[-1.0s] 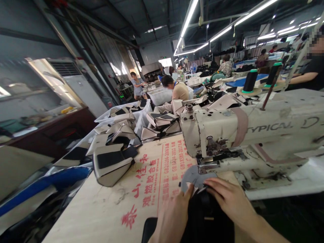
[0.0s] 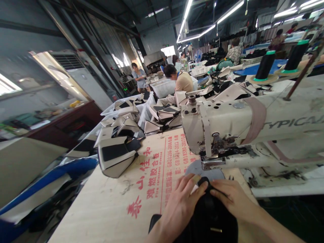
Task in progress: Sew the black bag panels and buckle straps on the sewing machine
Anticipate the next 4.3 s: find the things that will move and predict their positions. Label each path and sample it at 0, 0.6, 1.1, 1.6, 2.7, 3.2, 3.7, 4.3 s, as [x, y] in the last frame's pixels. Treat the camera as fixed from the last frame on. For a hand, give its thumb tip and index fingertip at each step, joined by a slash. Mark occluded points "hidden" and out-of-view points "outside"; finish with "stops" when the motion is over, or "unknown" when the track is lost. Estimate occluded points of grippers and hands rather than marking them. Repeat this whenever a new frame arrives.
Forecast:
black and beige bag with buckle strap: [209, 216] [206, 216] [204, 212] [202, 217] [183, 222] [181, 183] [178, 182] [166, 182]
left hand: [201, 195]/[209, 184] [204, 191]/[211, 188] [203, 180]/[206, 181] [199, 186]/[207, 183] [190, 175]/[188, 182] [197, 154]/[197, 152] [190, 147]/[190, 150] [202, 161]/[192, 162]
right hand: [213, 193]/[207, 191] [212, 193]/[212, 195] [211, 184]/[206, 181] [210, 185]/[204, 181] [202, 187]/[201, 193] [205, 166]/[201, 171] [204, 164]/[200, 166] [203, 169]/[203, 170]

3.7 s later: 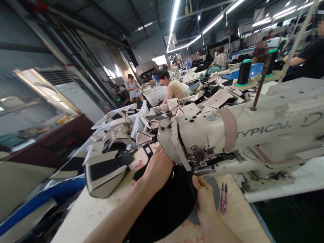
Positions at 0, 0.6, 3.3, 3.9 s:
black and beige bag with buckle strap: [166, 201] [156, 201] [159, 200] [157, 191]
left hand: [177, 161]/[177, 164] [192, 172]/[184, 174] [186, 169]/[189, 177] [186, 166]/[188, 173]

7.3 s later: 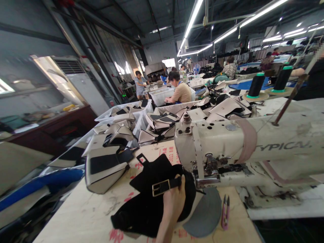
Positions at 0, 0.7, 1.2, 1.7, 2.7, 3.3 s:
black and beige bag with buckle strap: [154, 199] [154, 210] [151, 219] [151, 221] [134, 235] outside
pink thread snips: [225, 212] [225, 212] [225, 208] [196, 198] [199, 226] [174, 226]
left hand: [183, 179]/[185, 185] [176, 197]/[176, 208] [179, 195]/[180, 210] [179, 197]/[181, 214] [156, 218]/[155, 237] [141, 219]/[147, 230]

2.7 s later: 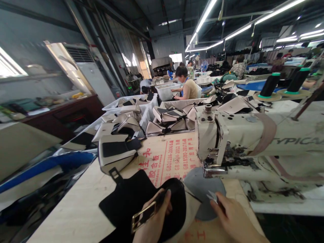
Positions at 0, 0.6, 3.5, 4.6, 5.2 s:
black and beige bag with buckle strap: [149, 208] [146, 214] [137, 196] stops
pink thread snips: [215, 199] [197, 192] hidden hidden hidden
left hand: [170, 195]/[169, 211] [158, 193]/[161, 204] unknown
right hand: [214, 202]/[214, 205] [198, 194]/[199, 194] [242, 167]/[229, 164] [222, 166]/[223, 167] [221, 169]/[222, 172]

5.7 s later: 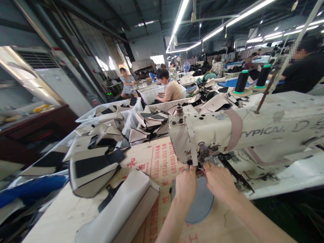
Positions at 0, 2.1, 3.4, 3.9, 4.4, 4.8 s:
pink thread snips: hidden [198, 197] [208, 205] stops
metal bobbin case with bobbin: hidden [191, 241] outside outside outside outside
left hand: [194, 171]/[193, 172] outside outside outside outside outside
right hand: [208, 171]/[207, 172] [203, 206]/[200, 202] outside unknown

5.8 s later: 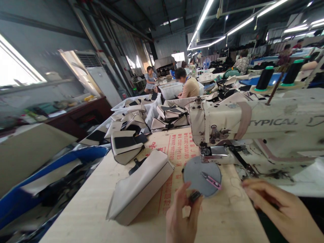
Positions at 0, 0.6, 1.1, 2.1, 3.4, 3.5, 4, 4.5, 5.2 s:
metal bobbin case with bobbin: [195, 197] [202, 202] [202, 200] [207, 152] [210, 156] [210, 157] [215, 162] stops
left hand: [198, 201]/[194, 189] [200, 208]/[206, 197] [201, 203]/[192, 188] [206, 161]/[205, 161] [201, 163]/[203, 162] [203, 165]/[205, 165] [201, 168]/[202, 170] [197, 172]/[198, 177] [198, 162]/[200, 163]
right hand: [253, 199]/[252, 199] [212, 212]/[208, 218] unknown

